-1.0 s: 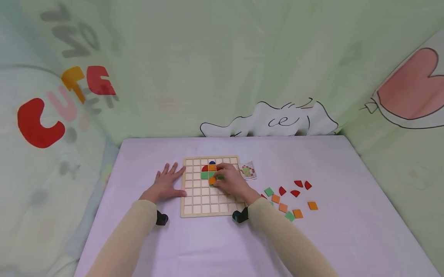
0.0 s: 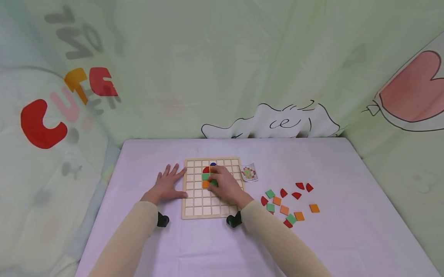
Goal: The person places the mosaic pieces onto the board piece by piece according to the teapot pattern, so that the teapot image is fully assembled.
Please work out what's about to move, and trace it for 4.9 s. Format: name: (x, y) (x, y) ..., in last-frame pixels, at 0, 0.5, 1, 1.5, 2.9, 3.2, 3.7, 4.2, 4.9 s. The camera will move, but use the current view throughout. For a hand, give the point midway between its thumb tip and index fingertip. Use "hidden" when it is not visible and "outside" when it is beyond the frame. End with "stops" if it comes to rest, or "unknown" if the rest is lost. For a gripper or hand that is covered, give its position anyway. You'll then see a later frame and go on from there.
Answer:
orange square tile: (314, 208) (314, 208) (314, 208) (314, 208) (315, 208) (314, 208) (314, 208) (296, 196) (260, 185)
right hand: (219, 185) (218, 184) (220, 183) (244, 179) (325, 208) (326, 210) (326, 211) (308, 197) (272, 186)

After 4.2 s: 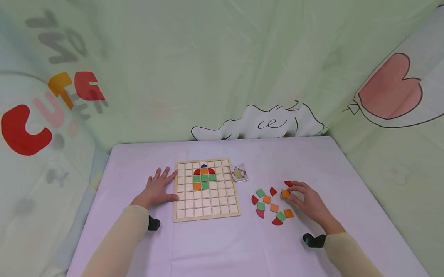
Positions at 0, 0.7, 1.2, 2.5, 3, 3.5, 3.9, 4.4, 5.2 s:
orange square tile: (285, 193) (250, 184) (231, 184) (213, 185) stops
right hand: (297, 194) (262, 185) (243, 183) (226, 185) (225, 185) (225, 185) (227, 184) (248, 184) (295, 199)

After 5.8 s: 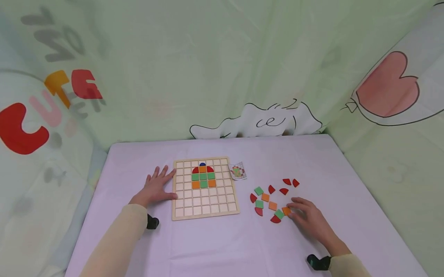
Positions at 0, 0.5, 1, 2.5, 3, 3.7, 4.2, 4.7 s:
green square tile: (280, 214) (280, 214) (280, 213) (281, 210) (268, 203) (223, 192) (215, 190) (213, 191)
right hand: (297, 210) (299, 212) (293, 210) (293, 211) (280, 203) (235, 193) (226, 189) (224, 191)

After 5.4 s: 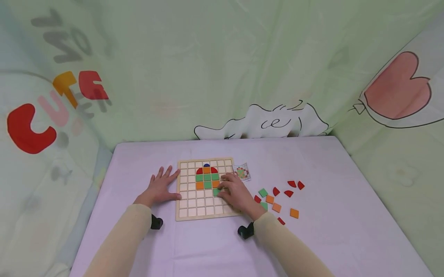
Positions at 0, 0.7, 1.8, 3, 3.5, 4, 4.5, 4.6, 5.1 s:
green square tile: (263, 193) hidden (262, 191) (255, 189) (236, 186) (220, 187) (207, 189) (205, 190) (201, 194)
right hand: (228, 192) (258, 187) (272, 191) (267, 189) (248, 187) (232, 186) (218, 188) (217, 190) (213, 192)

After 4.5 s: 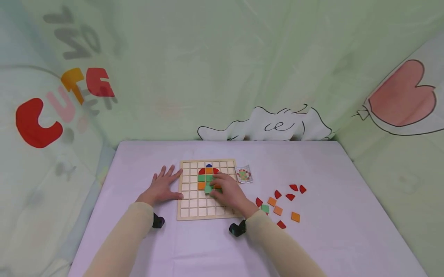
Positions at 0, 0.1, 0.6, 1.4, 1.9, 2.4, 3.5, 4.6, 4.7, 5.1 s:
right hand: (220, 189) (219, 190) (215, 193) (215, 193) (214, 192) (214, 193) (264, 196) (278, 210) stops

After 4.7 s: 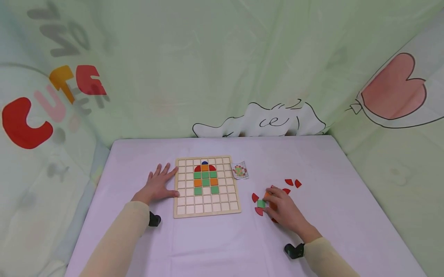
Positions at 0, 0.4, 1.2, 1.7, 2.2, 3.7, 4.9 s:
green square tile: (262, 204) (262, 204) (240, 198) (220, 197) (210, 198) stops
right hand: (274, 205) (275, 205) (252, 198) (232, 196) (223, 197) (219, 199) (266, 195)

